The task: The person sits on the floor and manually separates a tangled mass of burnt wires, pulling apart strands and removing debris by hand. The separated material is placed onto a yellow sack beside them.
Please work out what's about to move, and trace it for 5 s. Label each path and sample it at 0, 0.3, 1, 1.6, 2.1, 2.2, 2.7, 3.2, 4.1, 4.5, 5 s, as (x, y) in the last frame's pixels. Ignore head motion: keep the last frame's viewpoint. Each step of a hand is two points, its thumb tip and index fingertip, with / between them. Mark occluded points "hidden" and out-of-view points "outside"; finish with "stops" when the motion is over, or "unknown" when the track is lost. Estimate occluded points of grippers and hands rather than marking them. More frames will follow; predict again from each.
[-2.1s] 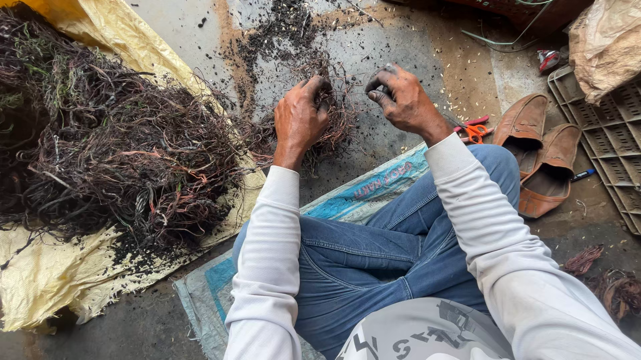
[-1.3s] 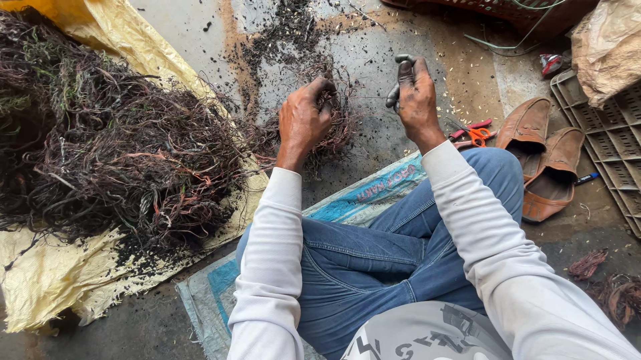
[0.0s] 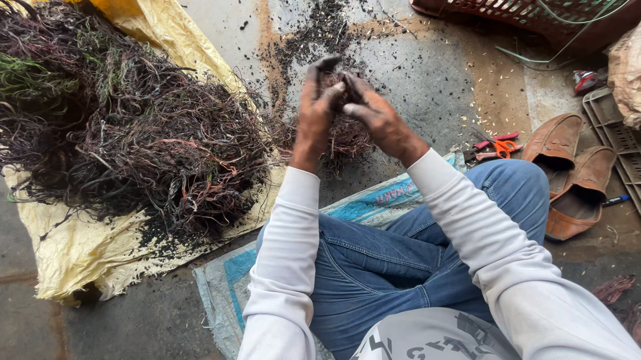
small wad of copper wire: (337, 88) (360, 97) (401, 87) (452, 63) (394, 86) (375, 104) (388, 109) (399, 112) (389, 109) (396, 110) (395, 108)
loose tangle of thin burnt wires: (335, 135) (335, 135) (341, 129) (355, 129) (344, 124) (339, 122) (334, 137) (333, 136) (352, 98) (350, 91) (337, 102)
left hand: (336, 88)/(335, 60) (323, 80)/(330, 48) (328, 109)/(321, 62) (335, 125)/(342, 108) (352, 131)/(351, 121) (354, 129)/(353, 116) (352, 116)/(354, 106) (344, 107)/(350, 108) (343, 111)/(343, 114) (340, 144)/(339, 138) (327, 148)/(329, 148)
right hand: (348, 106)/(339, 78) (361, 87)/(352, 81) (415, 71)/(395, 66) (472, 34)/(452, 36) (379, 103)/(378, 72) (375, 128)/(374, 99) (378, 120)/(375, 110) (391, 88)/(386, 88) (381, 122)/(369, 106) (394, 101)/(385, 87) (396, 102)/(387, 86)

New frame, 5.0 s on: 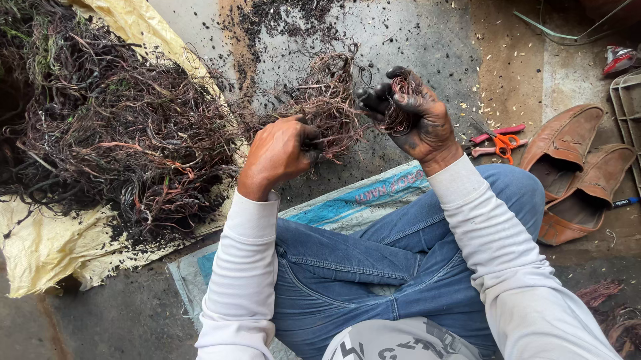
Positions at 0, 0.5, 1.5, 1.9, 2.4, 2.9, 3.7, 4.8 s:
small wad of copper wire: (401, 104) (402, 104) (487, 74) (504, 70) (541, 66) (485, 60) (375, 100) (297, 110)
loose tangle of thin burnt wires: (324, 108) (323, 110) (323, 110) (310, 104) (319, 99) (315, 121) stops
left hand: (316, 148)/(317, 147) (325, 126)/(321, 92) (284, 108)/(276, 75) (329, 132)/(326, 124) (326, 131)/(326, 115) (342, 119)/(313, 61) (382, 159)/(316, 67) (319, 122)/(321, 70)
right hand: (402, 98)/(394, 73) (402, 96)/(389, 79) (528, 48)/(512, 47) (552, 44)/(530, 44) (616, 51)/(565, 48) (524, 49)/(493, 34) (389, 90)/(388, 72) (343, 147)/(321, 132)

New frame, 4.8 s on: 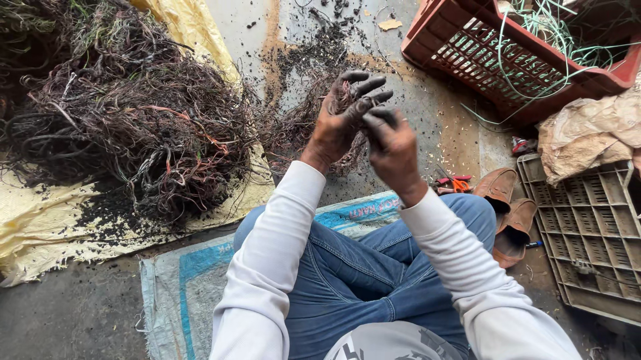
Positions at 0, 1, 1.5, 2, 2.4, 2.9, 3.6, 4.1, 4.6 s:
small wad of copper wire: (344, 98) (352, 106) (332, 94) (300, 83) (346, 117) (338, 96) (329, 95) (321, 106) (321, 88)
left hand: (362, 104)/(363, 75) (351, 90)/(357, 88) (340, 86)/(334, 75) (291, 66)/(294, 64) (355, 132)/(350, 112) (352, 104)/(353, 84) (339, 104)/(338, 70) (320, 92)/(332, 74) (338, 92)/(334, 82)
right hand: (371, 129)/(363, 110) (371, 115)/(372, 107) (390, 111)/(387, 96) (360, 136)/(353, 131) (368, 117)/(369, 106) (362, 113)/(364, 101) (361, 107)/(350, 94) (343, 118)/(342, 104) (378, 110)/(378, 103)

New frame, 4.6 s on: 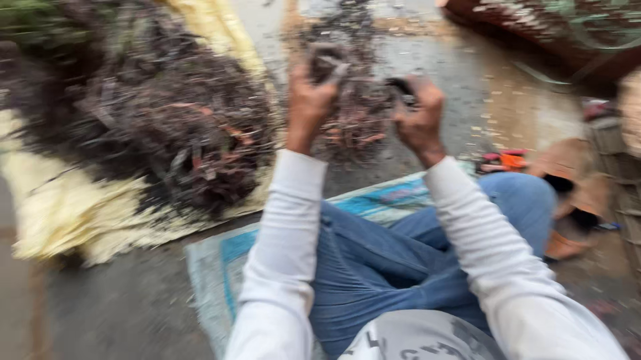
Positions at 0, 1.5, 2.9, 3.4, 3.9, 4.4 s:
small wad of copper wire: (324, 68) (325, 86) (332, 82) stops
left hand: (344, 71)/(339, 59) (341, 84)/(340, 74) (340, 78)/(338, 77) (334, 75)/(333, 77) (336, 76)/(330, 75) (333, 80)/(332, 80)
right hand: (389, 86)/(389, 79) (369, 94)/(367, 87) (377, 86)/(375, 80) (379, 65)/(382, 65) (358, 89)/(355, 87) (370, 82)/(371, 85)

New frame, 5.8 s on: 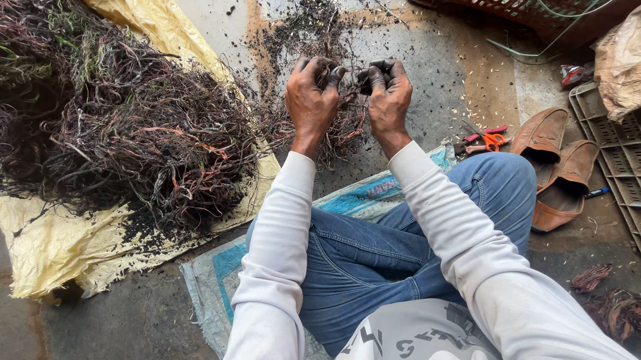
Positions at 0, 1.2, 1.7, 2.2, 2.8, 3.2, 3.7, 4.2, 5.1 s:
small wad of copper wire: (327, 78) (308, 71) (304, 66) (303, 68) (307, 72) stops
left hand: (332, 73)/(331, 72) (321, 62)/(319, 66) (307, 66)/(312, 64) (309, 69)/(310, 65) (310, 75)/(312, 66) (309, 77)/(313, 65) (312, 70)/(311, 66) (311, 77)/(313, 65) (318, 70)/(314, 71)
right hand: (371, 68)/(371, 68) (356, 83)/(352, 77) (363, 74)/(365, 72) (352, 88)/(348, 81) (347, 94)/(344, 94) (349, 87)/(346, 84) (341, 94)/(339, 91) (355, 83)/(355, 81) (349, 84)/(349, 86)

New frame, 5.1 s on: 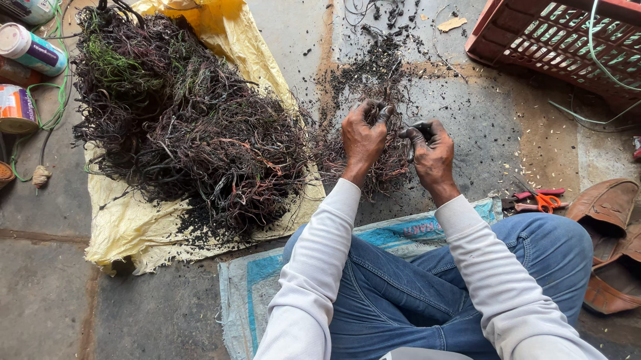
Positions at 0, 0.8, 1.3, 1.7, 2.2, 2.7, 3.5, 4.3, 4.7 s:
small wad of copper wire: (373, 115) (376, 119) (374, 118) (365, 117) (377, 121) (383, 124) (383, 124) (380, 127) (377, 128)
left hand: (384, 113)/(380, 113) (385, 119)/(382, 113) (379, 120)/(381, 117) (377, 112)/(375, 110) (387, 120)/(387, 119) (393, 125)/(391, 120) (393, 121)/(388, 122) (390, 127)/(390, 129) (378, 116)/(382, 120)
right hand: (411, 128)/(410, 130) (425, 123)/(423, 122) (429, 121)/(414, 132) (426, 129)/(430, 123) (402, 138)/(402, 128) (405, 134)/(401, 134) (406, 141)/(406, 135) (408, 142)/(410, 138) (411, 145)/(410, 133)

